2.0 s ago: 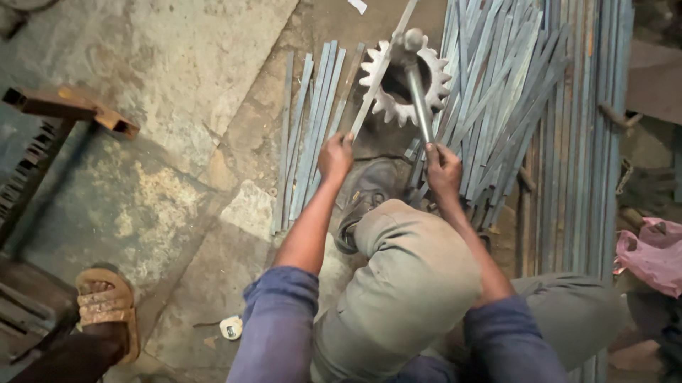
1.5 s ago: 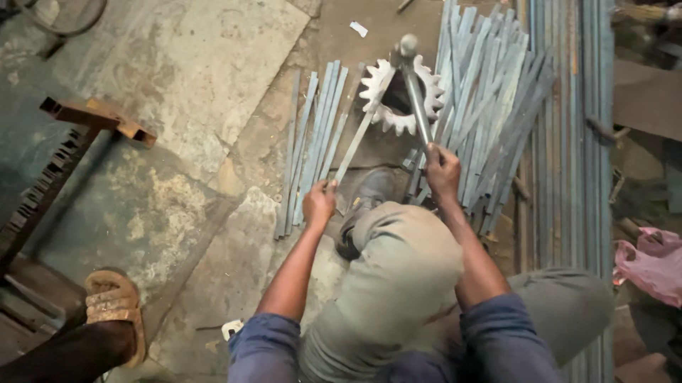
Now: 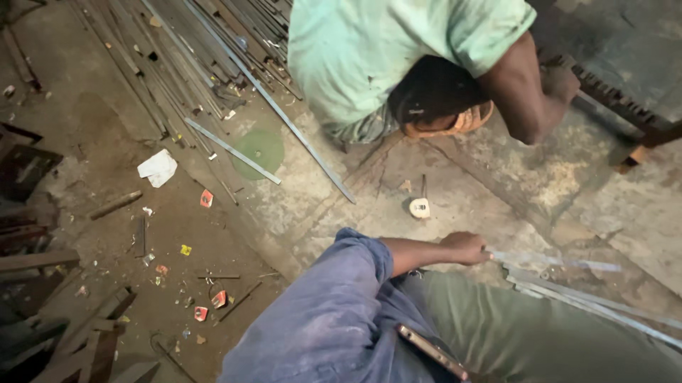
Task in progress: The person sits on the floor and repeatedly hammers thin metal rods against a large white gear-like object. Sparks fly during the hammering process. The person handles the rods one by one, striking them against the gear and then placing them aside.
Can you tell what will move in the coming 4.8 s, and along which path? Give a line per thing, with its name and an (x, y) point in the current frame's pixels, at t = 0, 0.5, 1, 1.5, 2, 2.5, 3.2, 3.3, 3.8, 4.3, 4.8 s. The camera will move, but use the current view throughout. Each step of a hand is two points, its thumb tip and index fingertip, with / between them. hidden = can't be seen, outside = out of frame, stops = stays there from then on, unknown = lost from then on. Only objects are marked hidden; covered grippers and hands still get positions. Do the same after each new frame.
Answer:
flat metal strip: (554, 261) (623, 322) outside outside outside outside outside outside outside outside outside
left hand: (491, 259)/(480, 254) (534, 290)/(521, 285) outside (566, 350)/(539, 338) (559, 341)/(532, 329) outside outside outside outside outside outside
right hand: (648, 349)/(638, 356) (652, 350)/(635, 358) outside outside outside outside outside outside outside outside outside

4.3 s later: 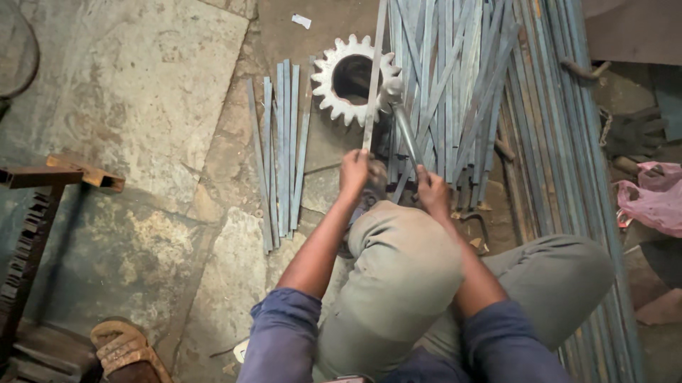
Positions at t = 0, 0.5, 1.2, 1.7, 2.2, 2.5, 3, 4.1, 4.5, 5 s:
metal hammer: (403, 126) (411, 147) (427, 112) (426, 92) (412, 114) (415, 166) (440, 172) (467, 121) (394, 78) (407, 46)
flat metal strip: (375, 74) (388, 37) (375, 82) (367, 133) (363, 147) (388, 104) (286, 133) hidden hidden hidden
left hand: (367, 147)/(374, 153) (394, 72)/(408, 80) (356, 149)/(358, 159) (339, 206)/(341, 218) (325, 218)/(326, 237) (360, 177)/(359, 180) (308, 191)/(286, 187) (325, 198)/(329, 210) stops
right hand: (420, 167)/(420, 183) (421, 170)/(419, 186) (436, 165)/(427, 180) (435, 150)/(426, 167) (424, 160)/(422, 178) (403, 230)/(407, 231) (415, 232)/(417, 242) (451, 197)/(434, 211) (412, 112)/(412, 132) (409, 91)/(406, 103)

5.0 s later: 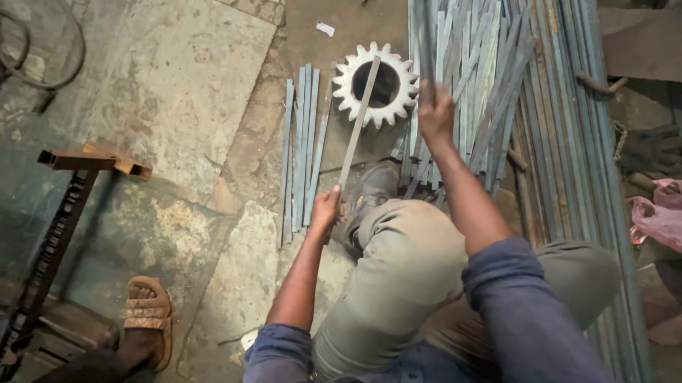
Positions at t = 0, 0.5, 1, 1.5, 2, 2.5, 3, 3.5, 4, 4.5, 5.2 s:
metal hammer: (425, 43) (417, 122) (420, 147) (420, 151) (432, 108) (408, 72) (405, 115) (410, 140) (413, 134) (423, 84) (398, 76)
flat metal strip: (358, 126) (371, 85) (393, 46) (386, 51) (365, 71) (372, 61) (365, 72) (377, 46) (374, 65) (369, 65) (356, 121)
left hand: (337, 188)/(343, 202) (366, 137)/(374, 129) (390, 72)/(408, 73) (379, 69)/(413, 73) (359, 123)/(358, 142) (362, 114)/(346, 128) (357, 145)/(360, 157) (375, 68)/(398, 75) (376, 88)/(385, 96) (354, 128)/(355, 150) (341, 184)/(341, 205)
right hand: (425, 85)/(421, 97) (428, 164)/(432, 178) (425, 177)/(428, 186) (426, 181)/(426, 194) (436, 170)/(427, 184) (418, 132)/(415, 149) (418, 158)/(418, 170) (421, 175)/(422, 192) (426, 177)/(422, 195) (424, 141)/(419, 152) (416, 124)/(414, 143)

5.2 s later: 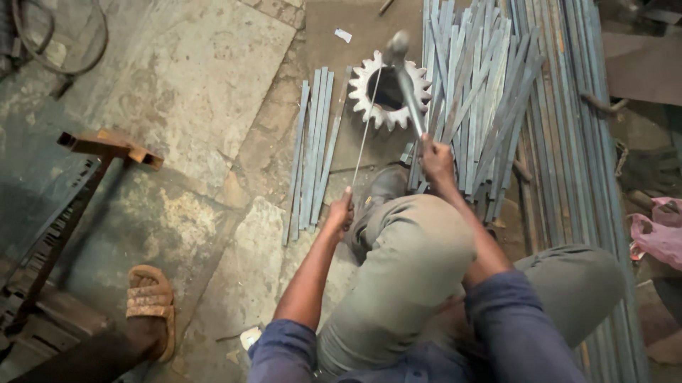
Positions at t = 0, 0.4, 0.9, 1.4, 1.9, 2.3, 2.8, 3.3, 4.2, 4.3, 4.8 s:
metal hammer: (408, 87) (434, 44) (401, 130) (440, 102) (418, 68) (433, 128) (430, 148) (433, 132) (456, 73) (471, 67) (454, 64)
flat metal strip: (365, 130) (365, 133) (377, 75) (365, 116) (369, 133) (376, 113) (407, 49) (393, 78) (380, 136) (381, 134) (384, 142)
left hand: (349, 190)/(348, 211) (349, 201)/(350, 214) (361, 165)/(358, 166) (355, 177)/(357, 188) (347, 203)/(343, 209) (363, 168)/(368, 175) (407, 71)/(422, 78) (381, 134)/(387, 144) (350, 200)/(352, 220) (350, 201)/(352, 221) (348, 208)/(346, 228)
right hand: (424, 133)/(422, 152) (432, 103)/(421, 116) (418, 167)/(418, 183) (445, 163)/(434, 181) (432, 110)/(433, 128) (436, 171)/(440, 182) (431, 179)/(434, 185) (443, 177)/(435, 196) (458, 133)/(450, 153) (467, 126)/(457, 144) (461, 119)/(451, 142)

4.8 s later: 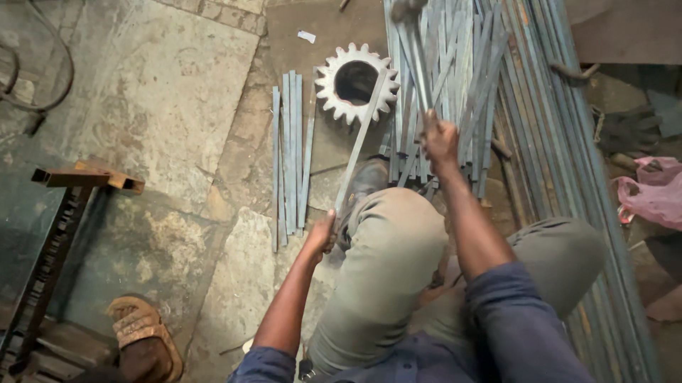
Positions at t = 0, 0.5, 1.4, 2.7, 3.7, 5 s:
metal hammer: (417, 59) (406, 102) (407, 144) (413, 92) (408, 144) (401, 119)
flat metal strip: (360, 141) (359, 156) (368, 53) (371, 114) (382, 41) (376, 90)
left hand: (331, 212)/(332, 232) (333, 219)/(335, 239) (370, 78)/(389, 82) (356, 181)/(353, 182) (385, 68)/(400, 73) (358, 154)/(360, 162)
right hand: (430, 112)/(423, 136) (418, 143)/(422, 163) (413, 173)/(417, 193) (425, 141)/(421, 156) (415, 171)/(418, 187) (416, 160)/(418, 178)

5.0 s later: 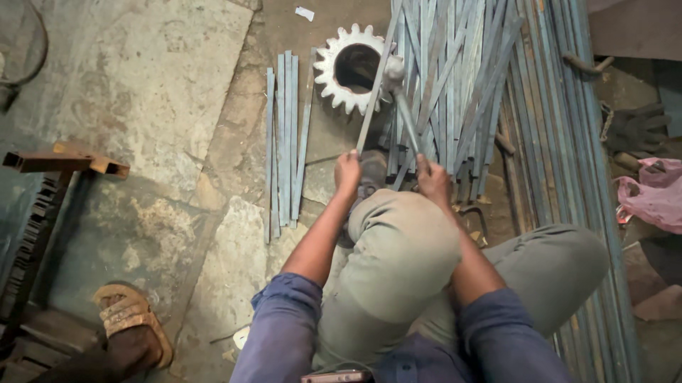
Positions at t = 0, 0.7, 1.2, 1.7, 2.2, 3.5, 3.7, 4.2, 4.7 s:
metal hammer: (405, 112) (410, 132) (408, 118) (427, 83) (404, 116) (407, 91) (411, 98) (433, 85) (429, 66)
flat metal strip: (378, 77) (402, 33) (382, 83) (372, 94) (353, 122) (391, 99) (392, 104) (374, 86) (368, 122)
left hand: (357, 146)/(359, 155) (401, 51)/(419, 64) (374, 113)/(381, 121) (346, 173)/(347, 179) (332, 193)/(339, 205) (389, 117)/(418, 134) (385, 128)/(405, 147) (352, 158)/(355, 172) (337, 198)/(341, 210)
right hand: (419, 157)/(420, 176) (417, 163)/(414, 181) (420, 163)/(414, 184) (430, 146)/(423, 159) (418, 159)/(418, 177) (426, 168)/(420, 177) (430, 168)/(424, 184) (441, 151)/(432, 166) (442, 120)/(432, 139)

